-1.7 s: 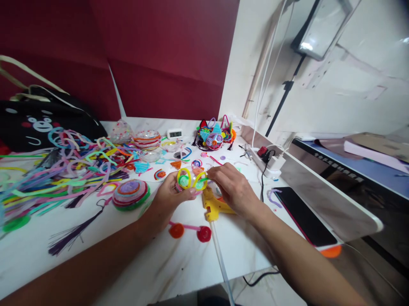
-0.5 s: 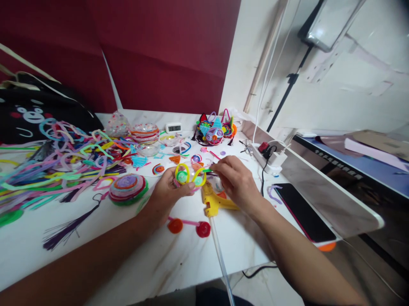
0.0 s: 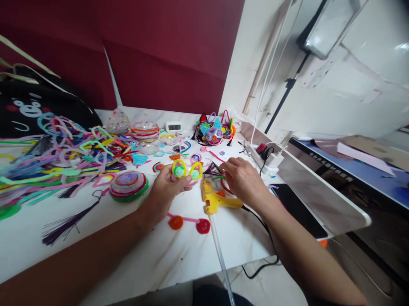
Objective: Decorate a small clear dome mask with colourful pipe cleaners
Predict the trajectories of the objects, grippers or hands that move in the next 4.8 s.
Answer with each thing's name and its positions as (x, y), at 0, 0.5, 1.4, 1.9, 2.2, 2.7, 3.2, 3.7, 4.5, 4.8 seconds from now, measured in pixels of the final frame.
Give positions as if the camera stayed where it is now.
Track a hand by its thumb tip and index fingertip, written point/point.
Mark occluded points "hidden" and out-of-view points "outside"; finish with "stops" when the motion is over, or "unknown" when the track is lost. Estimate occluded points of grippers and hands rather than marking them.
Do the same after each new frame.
clear dome mask with yellow eye loops: (187, 170) (186, 170) (180, 166) stops
yellow hot glue gun: (210, 198) (209, 197) (247, 160) (223, 188) stops
left hand: (194, 176)/(184, 167) (193, 175)/(183, 168) (187, 171)/(176, 164) (189, 174)/(178, 164) (190, 175)/(177, 163) stops
right hand: (227, 172)/(220, 173) (226, 204)/(217, 199) (242, 176)/(236, 172) (228, 200)/(221, 196) (228, 201)/(223, 196) (226, 200)/(222, 196) (225, 201)/(223, 198) stops

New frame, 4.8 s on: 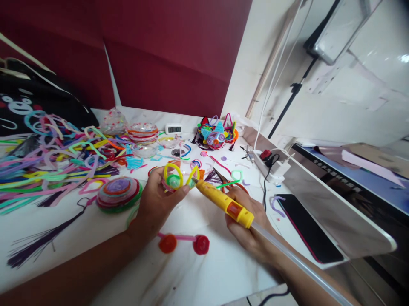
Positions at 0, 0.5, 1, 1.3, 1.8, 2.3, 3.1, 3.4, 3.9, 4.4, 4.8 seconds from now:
clear dome mask with yellow eye loops: (180, 176) (180, 176) (180, 176) (180, 176) (181, 176) (180, 177) (181, 176) (181, 176) (180, 176) (179, 175) (172, 171)
left hand: (190, 187)/(174, 171) (189, 187)/(174, 171) (189, 186)/(174, 171) (189, 186)/(174, 171) (190, 187)/(175, 171) (189, 185)/(174, 171) (191, 187)/(174, 173) (190, 186)/(174, 171) (189, 185)/(175, 170) (190, 182)/(177, 169) (178, 176)/(167, 172)
right hand: (230, 216)/(229, 215) (231, 217)/(230, 214) (231, 215)/(232, 214) (232, 215)/(232, 214) (231, 217)/(231, 215) (232, 214)/(233, 215) (232, 216)/(231, 214) (232, 215)/(233, 214) (233, 214)/(235, 214) (233, 215)/(230, 210) (227, 209)/(221, 200)

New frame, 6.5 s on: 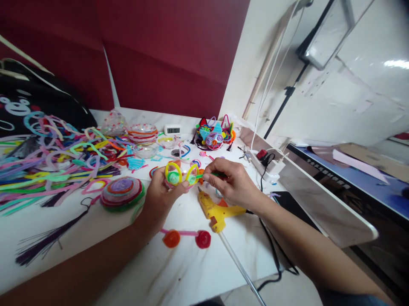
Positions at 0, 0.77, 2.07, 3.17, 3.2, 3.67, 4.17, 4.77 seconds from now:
clear dome mask with yellow eye loops: (181, 173) (183, 175) (176, 177) (175, 176) (175, 176) (177, 178) (178, 178) (180, 182)
short green pipe cleaner: (211, 174) (210, 174) (201, 177) hidden hidden hidden hidden hidden
left hand: (190, 180)/(178, 169) (190, 183)/(177, 169) (181, 181)/(170, 173) (181, 180)/(170, 173) (182, 180)/(170, 173) (183, 182)/(173, 173) (184, 183)/(174, 175) (183, 180)/(176, 173)
right hand: (206, 177)/(206, 179) (200, 176)/(200, 179) (192, 178)/(191, 182) (185, 183)/(190, 170) (185, 183)/(190, 171) (184, 184)/(189, 173) stops

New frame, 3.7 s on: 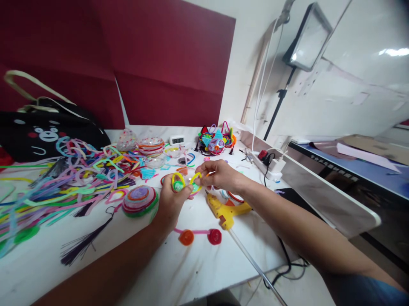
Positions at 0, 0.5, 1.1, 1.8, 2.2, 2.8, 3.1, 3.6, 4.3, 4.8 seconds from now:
clear dome mask with yellow eye loops: (187, 182) (188, 182) (190, 185) (195, 186) (196, 188) stops
left hand: (192, 185)/(182, 178) (193, 186)/(183, 180) (192, 183)/(185, 178) (191, 179)/(188, 178) (192, 178)/(191, 185) (193, 184)/(191, 178) (193, 183)/(192, 173) (195, 185)/(192, 178) (194, 187)/(189, 175) (194, 188)/(191, 174)
right hand: (193, 187)/(197, 177) (192, 188)/(199, 179) (194, 187)/(199, 179) (200, 189)/(202, 178) (202, 191)/(202, 181) (199, 188)/(198, 179) (200, 186)/(197, 179) (196, 184)/(197, 181) (194, 184)/(196, 181) (206, 184)/(200, 181)

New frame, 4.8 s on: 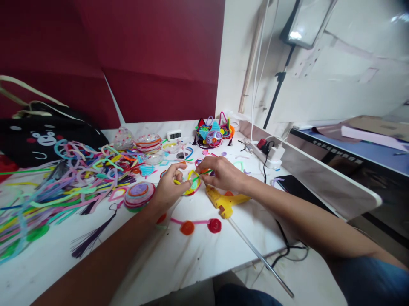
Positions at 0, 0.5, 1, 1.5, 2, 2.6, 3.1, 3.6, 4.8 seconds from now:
yellow hot glue gun: (222, 203) (222, 203) (222, 203) (220, 202) (220, 201) (220, 186) stops
short green pipe cleaner: (204, 172) (197, 176) (197, 177) (202, 170) (200, 166) (198, 163) (200, 164) stops
left hand: (191, 181)/(188, 168) (191, 182)/(188, 168) (191, 182)/(187, 168) (188, 178)/(183, 167) (186, 175)/(180, 165) (184, 174)/(178, 164) (187, 175)/(180, 164) stops
right hand: (203, 177)/(197, 174) (199, 179)/(200, 181) (201, 180)/(201, 181) (237, 202)/(223, 196) (233, 207)/(224, 199) (224, 198)/(225, 198) (222, 195)/(225, 199) (222, 196)/(224, 199) (222, 197)/(220, 197)

